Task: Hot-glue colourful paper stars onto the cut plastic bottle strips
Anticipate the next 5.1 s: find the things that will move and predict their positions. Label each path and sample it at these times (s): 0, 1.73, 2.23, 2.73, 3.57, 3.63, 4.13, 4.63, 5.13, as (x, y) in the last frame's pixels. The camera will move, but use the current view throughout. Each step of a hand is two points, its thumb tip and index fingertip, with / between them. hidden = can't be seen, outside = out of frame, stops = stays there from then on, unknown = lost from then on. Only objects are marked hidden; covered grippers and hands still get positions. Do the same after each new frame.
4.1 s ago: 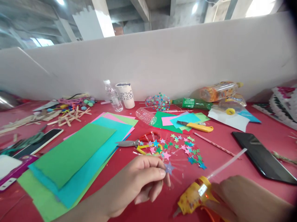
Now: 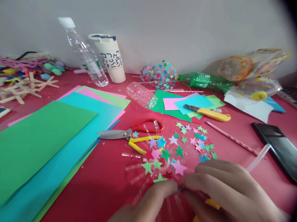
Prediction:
clear plastic bottle cut into strips, decorated with stars: (163, 165) (163, 166) (165, 166) (170, 165) (174, 162) (172, 157) (171, 159) (166, 154) (160, 149)
lavender paper star: (180, 187) (178, 191) (179, 185) hidden hidden hidden hidden hidden (173, 164)
right hand: (191, 190)/(182, 189) (193, 200)/(189, 206) (183, 196)/(182, 205) (193, 188)/(194, 198) (198, 182)/(197, 189) (199, 180)/(198, 187) (195, 183)/(194, 188) (204, 190)/(206, 197) (242, 213)/(222, 201)

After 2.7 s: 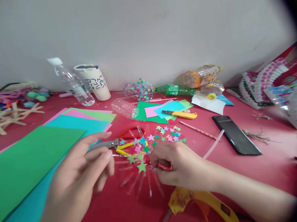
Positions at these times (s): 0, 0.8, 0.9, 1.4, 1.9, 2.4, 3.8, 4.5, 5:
clear plastic bottle cut into strips, decorated with stars: (145, 157) (151, 156) (149, 153) (149, 155) (144, 151) (140, 148) (145, 149) (145, 150) (143, 148)
right hand: (163, 170)/(160, 174) (167, 166)/(165, 169) (167, 164)/(165, 168) (165, 167)/(163, 170) (165, 166)/(164, 169) (172, 166)/(160, 161) (162, 170)/(154, 167) (166, 173)/(157, 173) (166, 171)/(156, 163)

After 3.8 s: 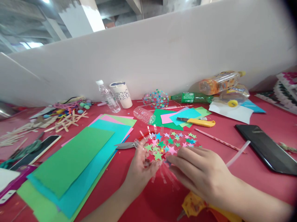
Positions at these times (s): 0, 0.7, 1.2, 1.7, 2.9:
clear plastic bottle cut into strips, decorated with stars: (161, 149) (161, 150) (160, 149) hidden (158, 155)
lavender paper star: (168, 161) (168, 161) (168, 161) hidden (162, 170)
right hand: (175, 166)/(168, 164) (178, 170)/(171, 169) (178, 167)/(170, 159) (181, 157)/(173, 152) (181, 142)/(175, 140)

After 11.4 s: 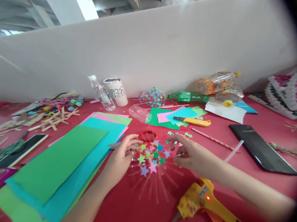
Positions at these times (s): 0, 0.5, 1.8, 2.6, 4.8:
yellow hot glue gun: (202, 198) (202, 198) (202, 198) (212, 159) (257, 158)
blue paper star: hidden (191, 158) (169, 191) hidden (166, 152)
left hand: (135, 153)/(139, 139) (126, 140)/(123, 132) (168, 198)/(173, 203) (158, 166)/(151, 174) (174, 171)/(175, 185)
right hand: (178, 159)/(168, 143) (199, 156)/(195, 158) (205, 177)/(203, 182) (227, 177)/(218, 173) (238, 171)/(223, 170)

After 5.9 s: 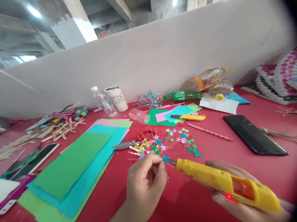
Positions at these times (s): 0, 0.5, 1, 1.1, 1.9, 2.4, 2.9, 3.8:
yellow hot glue gun: (222, 181) (221, 181) (220, 182) (220, 182) (217, 181) (206, 166) (205, 177) (176, 179)
blue paper star: (166, 158) (166, 159) (166, 160) (166, 159) (166, 159) (135, 136) (146, 165) hidden
left hand: (160, 163)/(164, 175) (159, 165)/(163, 177) (160, 163)/(164, 177) (160, 163)/(165, 177) (159, 167)/(166, 170) (135, 140)/(136, 143) (144, 164)/(145, 175) (147, 170)/(151, 177)
right hand: (216, 193)/(219, 197) (216, 192)/(219, 197) (217, 195)/(223, 199) (216, 196)/(222, 199) (209, 188)/(218, 194) (211, 179)/(209, 187) (211, 183)/(228, 199) (173, 161)/(170, 164)

